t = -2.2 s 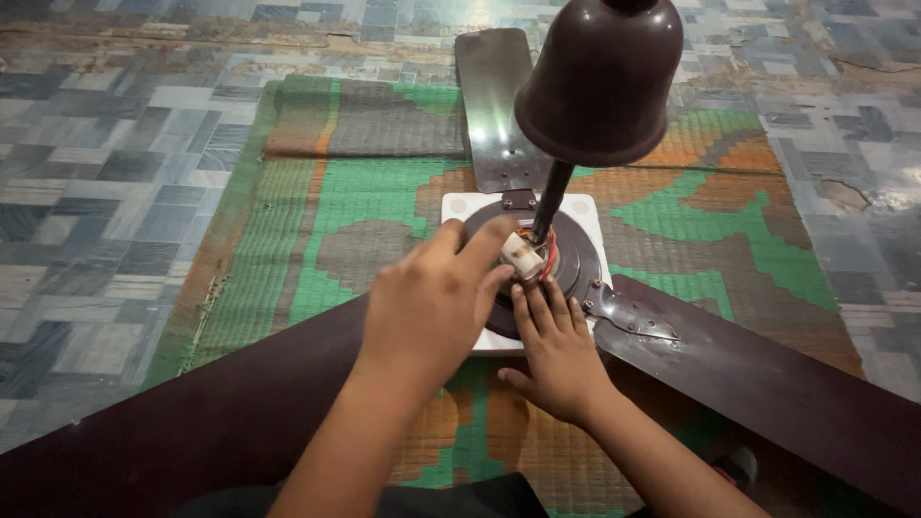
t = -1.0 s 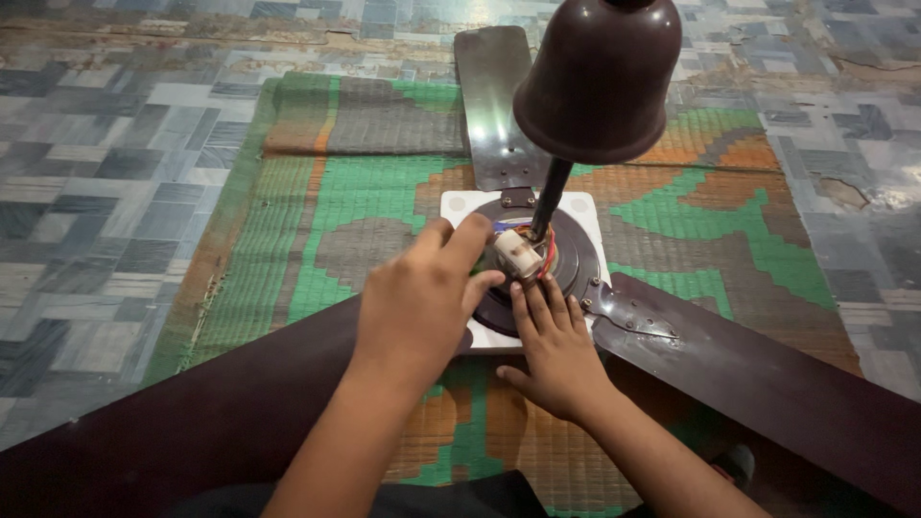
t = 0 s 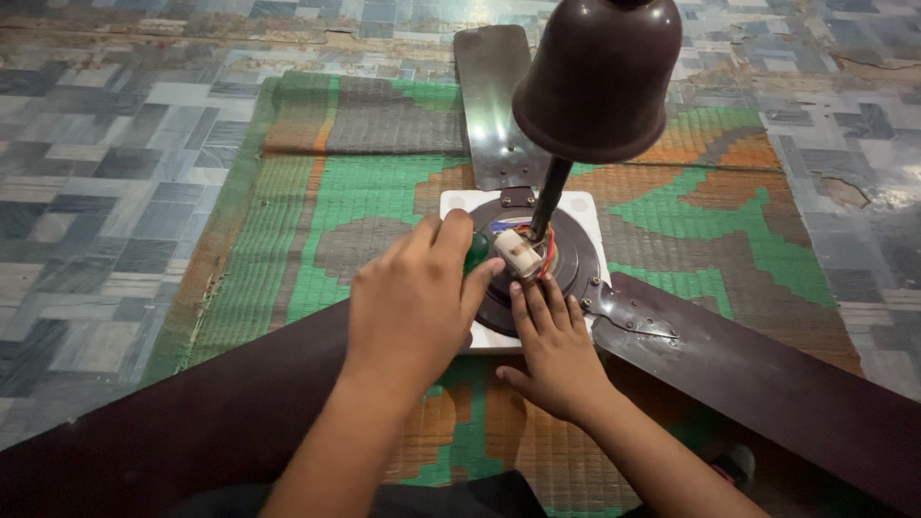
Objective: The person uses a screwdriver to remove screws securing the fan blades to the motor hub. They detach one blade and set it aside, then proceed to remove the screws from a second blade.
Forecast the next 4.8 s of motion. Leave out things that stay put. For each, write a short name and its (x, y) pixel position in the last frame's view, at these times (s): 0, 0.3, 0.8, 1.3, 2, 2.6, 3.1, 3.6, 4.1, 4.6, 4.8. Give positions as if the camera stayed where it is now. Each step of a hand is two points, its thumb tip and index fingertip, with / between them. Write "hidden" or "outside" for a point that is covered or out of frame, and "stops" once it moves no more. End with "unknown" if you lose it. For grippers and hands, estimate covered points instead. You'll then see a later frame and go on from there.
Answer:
green-handled screwdriver: (475, 252) (474, 248) (472, 254) (470, 256) (446, 247) (440, 241) stops
small metal screw: hidden hidden hidden hidden (476, 308) (490, 310) (501, 311) (496, 326) hidden hidden hidden
left hand: (496, 263)/(459, 237) (492, 249)/(464, 221) (480, 267)/(471, 212) (480, 269)/(469, 214) (450, 259)/(442, 202) (449, 254)/(433, 201) (443, 250)/(430, 193) (442, 250)/(428, 199) stops
right hand: (502, 374)/(516, 283) (501, 374)/(517, 283) (494, 361)/(515, 277) (486, 342)/(497, 304) (471, 316)/(484, 308) (492, 303)/(493, 296) (510, 300)/(484, 297) (530, 293)/(472, 306) (487, 325)/(487, 306) (476, 317)/(481, 309) (484, 315)/(488, 308)

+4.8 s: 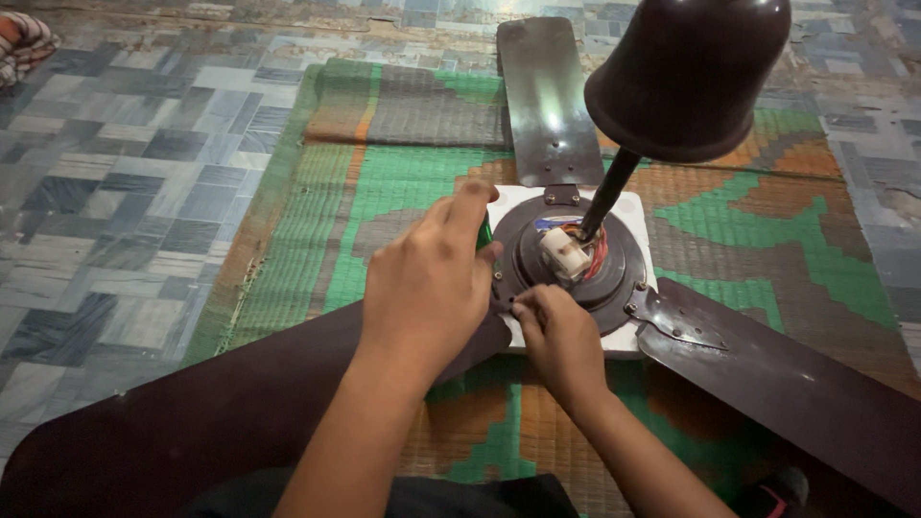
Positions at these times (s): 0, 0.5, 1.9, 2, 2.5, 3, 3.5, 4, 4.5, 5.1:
left hand: (492, 247)/(481, 196) (487, 249)/(477, 196) (488, 230)/(482, 176) (487, 231)/(483, 176) (496, 233)/(493, 179) (499, 232)/(493, 177) (497, 230)/(491, 174) (500, 231)/(489, 179) (518, 236)/(486, 193) (511, 220)/(512, 179)
right hand: (518, 311)/(523, 305) (544, 296)/(523, 302) (527, 327)/(535, 296) stops

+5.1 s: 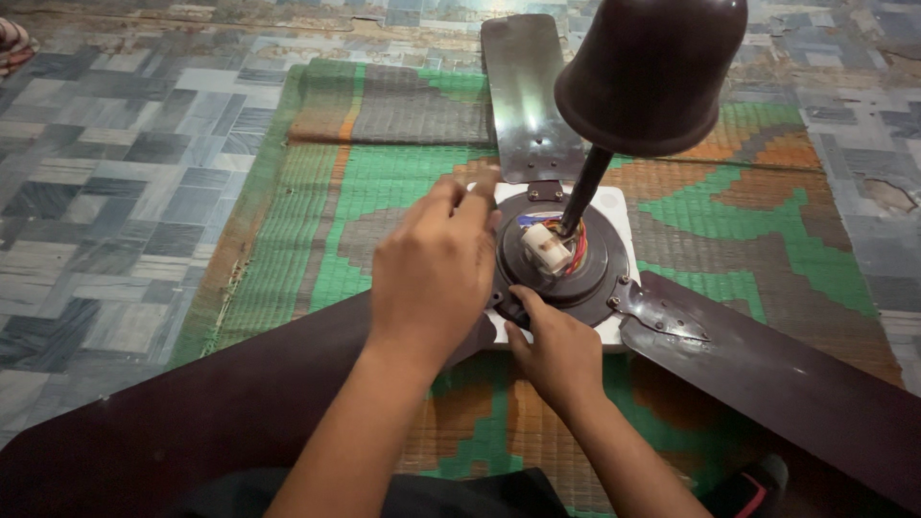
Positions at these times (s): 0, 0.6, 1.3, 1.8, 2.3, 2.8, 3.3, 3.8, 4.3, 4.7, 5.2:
green-handled screwdriver: hidden hidden hidden hidden hidden (475, 227) (471, 213) (474, 217) (485, 214) (493, 212) (503, 208)
left hand: (489, 217)/(490, 177) (486, 226)/(504, 193) (509, 216)/(500, 191) (517, 219)/(498, 190) (524, 220)/(483, 196) (509, 218)/(457, 202) (482, 231)/(490, 208) (507, 243)/(513, 200) (494, 231)/(517, 183) (503, 219)/(506, 180) (522, 221)/(492, 186)

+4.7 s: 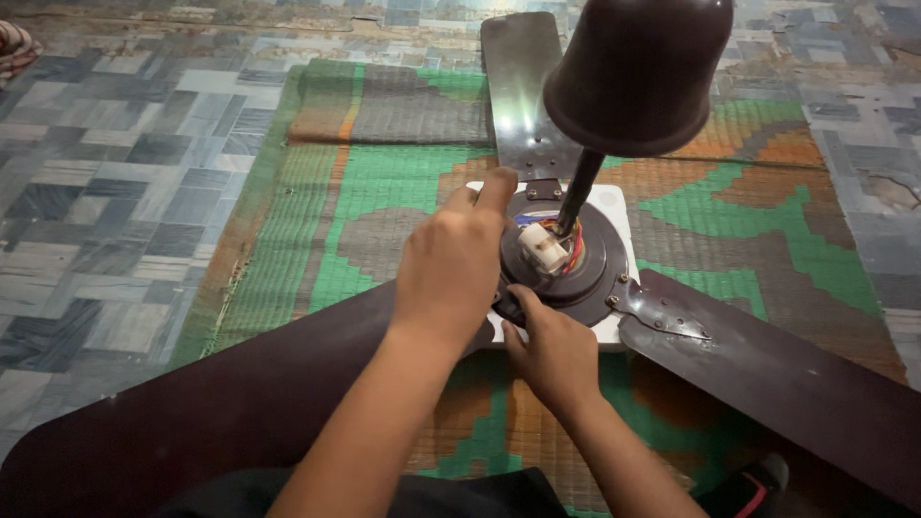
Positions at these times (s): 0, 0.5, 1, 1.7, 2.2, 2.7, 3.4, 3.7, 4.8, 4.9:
green-handled screwdriver: (491, 212) (501, 208) (479, 219) (501, 202) (497, 209) (493, 193) (500, 199) (514, 203) (524, 202) (525, 202)
left hand: (500, 219)/(504, 180) (520, 221)/(490, 186) (504, 206)/(461, 198) (504, 209)/(501, 164) (532, 211)/(514, 174) (495, 195)/(498, 158) (516, 200)/(503, 172) (532, 211)/(511, 179) (534, 195)/(500, 151) (536, 213)/(517, 153)

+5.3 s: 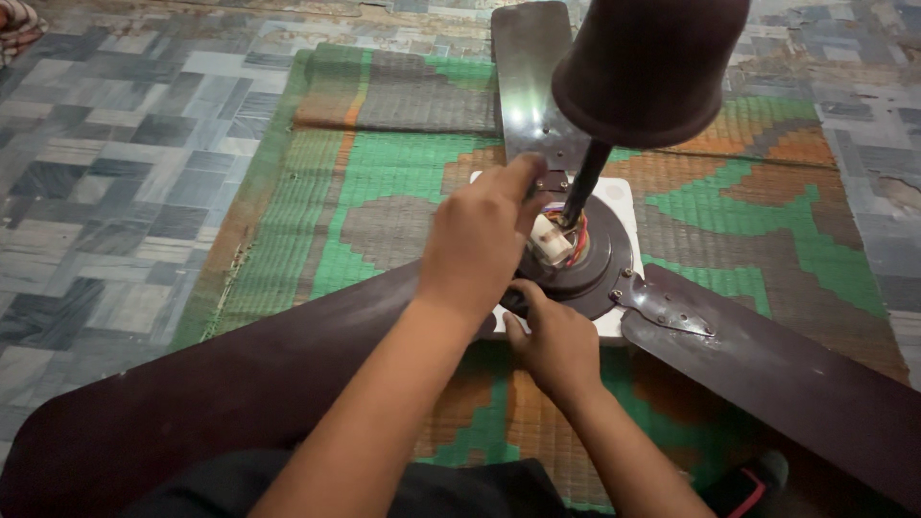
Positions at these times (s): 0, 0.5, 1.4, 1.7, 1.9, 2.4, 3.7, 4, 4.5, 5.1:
green-handled screwdriver: (528, 193) (482, 245) hidden hidden hidden hidden (506, 180) (521, 178) (511, 185) (501, 168)
dark brown fan blade: (217, 393) (217, 393) (217, 393) (217, 393) (217, 393) (217, 393) (237, 392) stops
left hand: (547, 198)/(537, 170) (519, 187)/(470, 178) (547, 192)/(512, 178) (520, 176)/(484, 180) (534, 173)/(486, 177) (535, 182)/(519, 169) (529, 192)/(490, 161) (527, 186)/(514, 152) (553, 191)/(501, 177) (513, 192)/(536, 146)

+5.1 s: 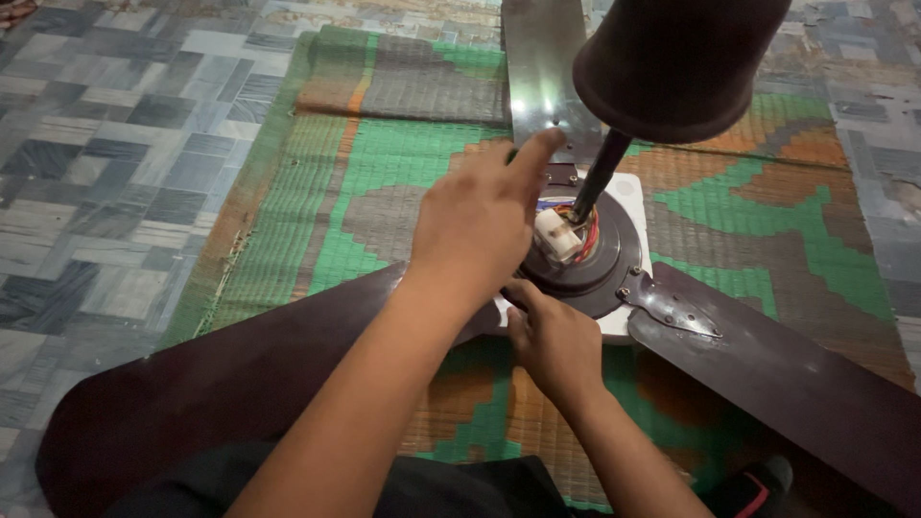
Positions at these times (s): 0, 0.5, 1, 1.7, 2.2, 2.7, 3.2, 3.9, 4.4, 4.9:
green-handled screwdriver: (512, 161) (499, 259) (533, 173) (512, 180) (511, 180) (511, 181) (514, 186) (513, 207) (505, 203) (499, 248)
left hand: (524, 187)/(550, 139) (550, 175)/(498, 159) (518, 192)/(527, 151) (546, 187)/(492, 162) (522, 185)/(548, 142) (547, 183)/(497, 156) (533, 187)/(522, 148) (491, 236)/(513, 201) (517, 216)/(494, 156) (506, 187)/(480, 142)

